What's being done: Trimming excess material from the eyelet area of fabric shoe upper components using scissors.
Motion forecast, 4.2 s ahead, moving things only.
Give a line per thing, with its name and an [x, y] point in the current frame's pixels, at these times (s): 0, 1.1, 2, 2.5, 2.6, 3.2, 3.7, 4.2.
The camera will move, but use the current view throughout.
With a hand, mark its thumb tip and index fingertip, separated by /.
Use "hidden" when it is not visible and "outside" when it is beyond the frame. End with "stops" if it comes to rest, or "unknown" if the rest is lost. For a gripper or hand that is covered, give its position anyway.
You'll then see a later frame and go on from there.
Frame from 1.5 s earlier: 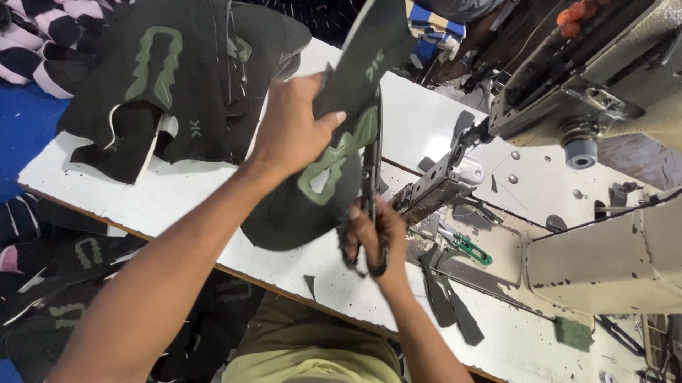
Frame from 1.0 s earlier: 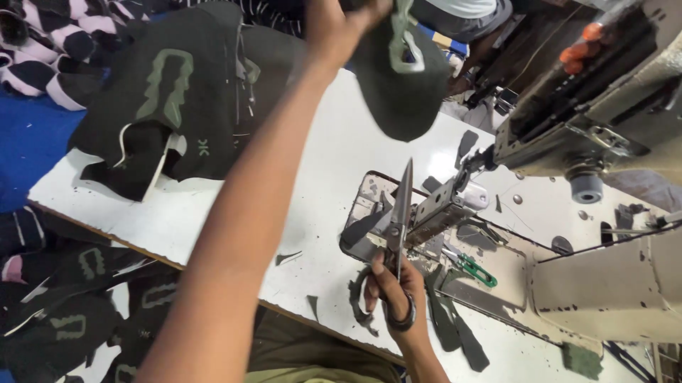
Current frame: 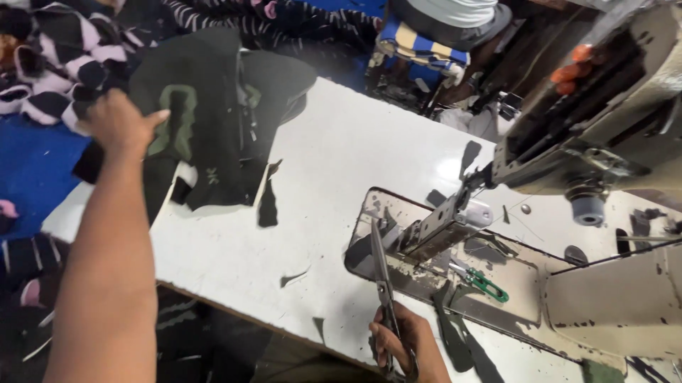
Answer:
large metal scissors: [385, 293] [403, 322] [392, 252] [389, 276] [384, 285] [392, 288] stops
dark green knit shoe upper: [181, 122] [328, 213] [320, 213] [332, 217] [331, 210] [358, 240] [358, 244] [362, 250]
left hand: [166, 117]/[123, 105] [319, 222]/[318, 202] [321, 232]/[321, 219] [319, 230]/[318, 216] [317, 227]/[317, 214] [340, 236]/[343, 213] [343, 235]/[347, 206] [345, 239]/[353, 211]
right hand: [371, 326]/[375, 325] [384, 337]/[371, 321] [368, 317]/[369, 307] [371, 325]/[367, 310] [376, 339]/[371, 323] [391, 354]/[375, 318] [379, 335]/[379, 328] [383, 336]/[381, 331]

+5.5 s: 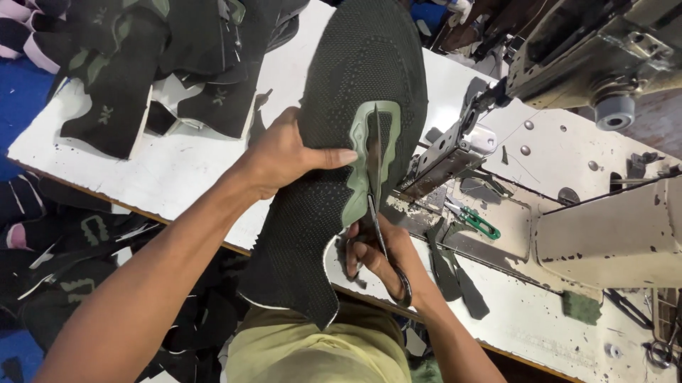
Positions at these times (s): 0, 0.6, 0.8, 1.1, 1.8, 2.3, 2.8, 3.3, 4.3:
large metal scissors: [374, 207] [376, 211] [374, 212] [380, 204] [371, 197] [378, 183] [368, 195] [371, 177] [351, 107]
dark green knit shoe upper: [360, 160] [361, 160] [360, 166] [367, 174] [362, 168] [363, 166] [354, 170] [356, 166] [343, 131]
left hand: [352, 161]/[347, 139] [349, 163]/[353, 137] [345, 164]/[350, 142] [352, 171]/[355, 153] [343, 158]/[318, 156] [350, 160]/[346, 152] [341, 150]/[342, 137] [343, 141]/[347, 129] [322, 92]/[319, 57]
right hand: [355, 245]/[355, 239] [361, 245]/[360, 245] [363, 250]/[363, 250] [369, 250]/[365, 241] [355, 238]/[352, 228] [353, 233]/[349, 216] [355, 246]/[348, 233] [352, 228]/[345, 193] [330, 204]/[327, 185]

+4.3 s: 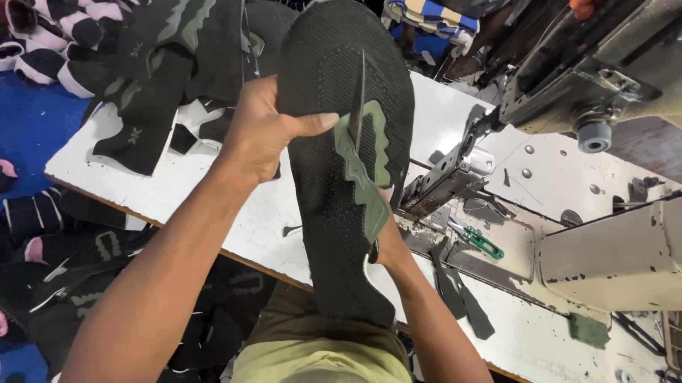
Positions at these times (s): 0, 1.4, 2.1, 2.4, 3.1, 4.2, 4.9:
large metal scissors: [357, 133] [342, 153] [351, 147] [336, 153] [314, 143] [331, 114] [342, 129]
dark green knit shoe upper: [350, 154] [364, 169] [363, 161] [358, 163] [331, 157] [306, 113] [324, 123]
left hand: [331, 120]/[329, 90] [296, 130]/[305, 96] [304, 142]/[315, 99] [308, 147]/[313, 94] [282, 143]/[282, 99] [297, 125]/[290, 109] [312, 125]/[306, 112]
right hand: [336, 222]/[334, 204] [337, 229]/[340, 235] [341, 217]/[340, 224] [330, 232]/[337, 236] [319, 235]/[316, 211] [319, 206]/[323, 200] [329, 224]/[332, 225]

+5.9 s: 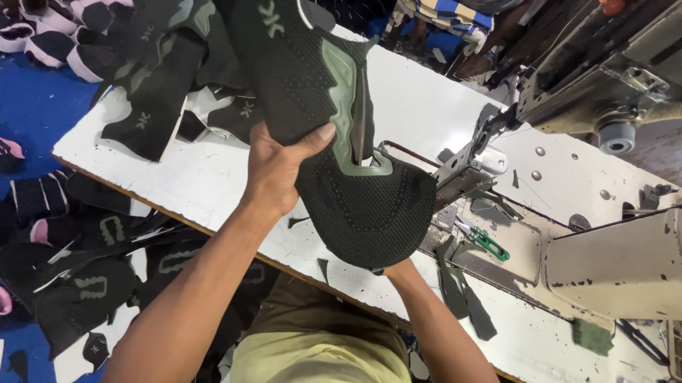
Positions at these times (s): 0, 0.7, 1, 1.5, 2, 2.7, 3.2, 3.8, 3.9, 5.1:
large metal scissors: [359, 144] [361, 157] [374, 168] [362, 169] [370, 162] [370, 155] [390, 217] [411, 187] stops
dark green knit shoe upper: [339, 136] [340, 147] [348, 158] [342, 159] [343, 157] [346, 152] [322, 57] [354, 154] [355, 156] [351, 148]
left hand: [332, 131]/[325, 117] [331, 143]/[327, 135] [341, 152]/[335, 138] [326, 133]/[318, 116] [332, 144]/[325, 133] [334, 138]/[328, 122] [306, 18]/outside [368, 123]/[373, 64] [370, 127]/[377, 68] [358, 114]/[361, 65]
right hand: [351, 235]/[352, 213] [353, 243]/[354, 222] [369, 232]/[368, 206] [368, 225]/[367, 209] [372, 228]/[371, 221] [360, 214]/[363, 219] [381, 234]/[377, 243] [395, 218]/[392, 209] [395, 220]/[392, 211] [392, 210]/[387, 218]

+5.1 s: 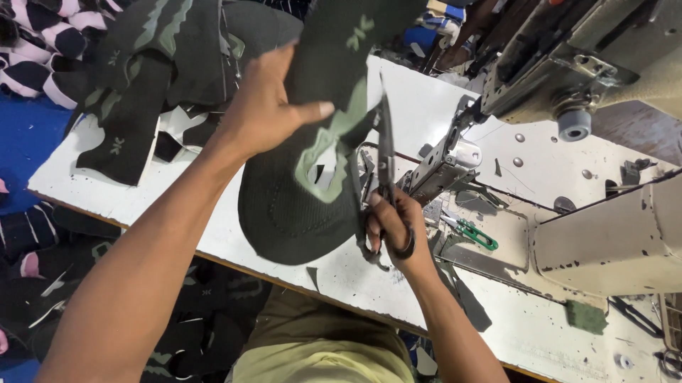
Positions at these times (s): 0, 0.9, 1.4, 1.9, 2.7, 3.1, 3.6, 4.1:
large metal scissors: [386, 176] [351, 227] [355, 227] [355, 220] [388, 212] [368, 225] [364, 222] [347, 173]
dark green knit shoe upper: [323, 144] [388, 79] stops
dark green knit shoe upper: [162, 30] [185, 41] [187, 60] [193, 58] [262, 65] [284, 63] [268, 73] [273, 80]
left hand: [327, 110]/[325, 62] [219, 27]/[187, 3] [222, 44]/[175, 29] [178, 68]/[141, 75] [245, 75]/[244, 66] [270, 103]/[277, 81] [277, 136]/[272, 108] [288, 147]/[284, 130]
right hand: [372, 201]/[369, 210] [340, 246]/[339, 250] [344, 251]/[347, 252] [346, 241]/[345, 241] [371, 245]/[366, 232] [359, 265]/[350, 238] [339, 249]/[338, 210] [337, 245]/[330, 223]

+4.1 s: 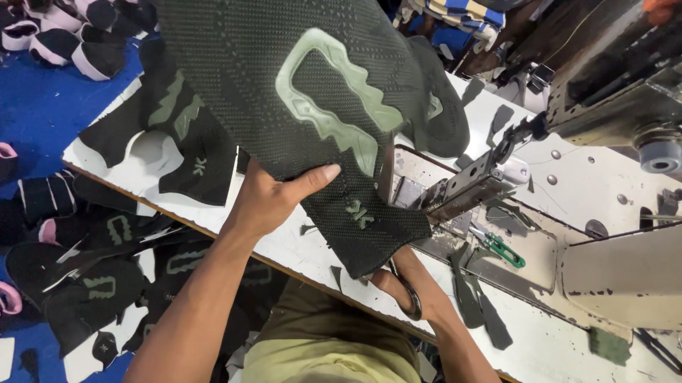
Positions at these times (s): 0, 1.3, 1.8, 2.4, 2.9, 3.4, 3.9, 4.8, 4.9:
large metal scissors: [386, 197] [398, 190] [390, 197] [401, 209] [394, 209] [398, 216] [396, 210] [396, 221] [394, 217]
dark green knit shoe upper: [330, 106] [347, 113] [350, 110] [379, 128] [377, 129] [385, 144] [384, 150] [386, 168] [386, 166]
left hand: [334, 173]/[331, 154] [351, 179]/[351, 153] [340, 168]/[344, 147] [355, 164]/[364, 125] [351, 159]/[358, 128] [357, 163]/[364, 122] [360, 168]/[369, 134] [359, 159]/[335, 123] [360, 157]/[325, 115]
right hand: [370, 272]/[362, 247] [370, 253]/[366, 241] [376, 248]/[375, 236] [398, 267]/[378, 232] [377, 256]/[376, 246] [384, 265]/[379, 256] [382, 255]/[381, 249] [386, 267]/[381, 256] [386, 263]/[382, 254]

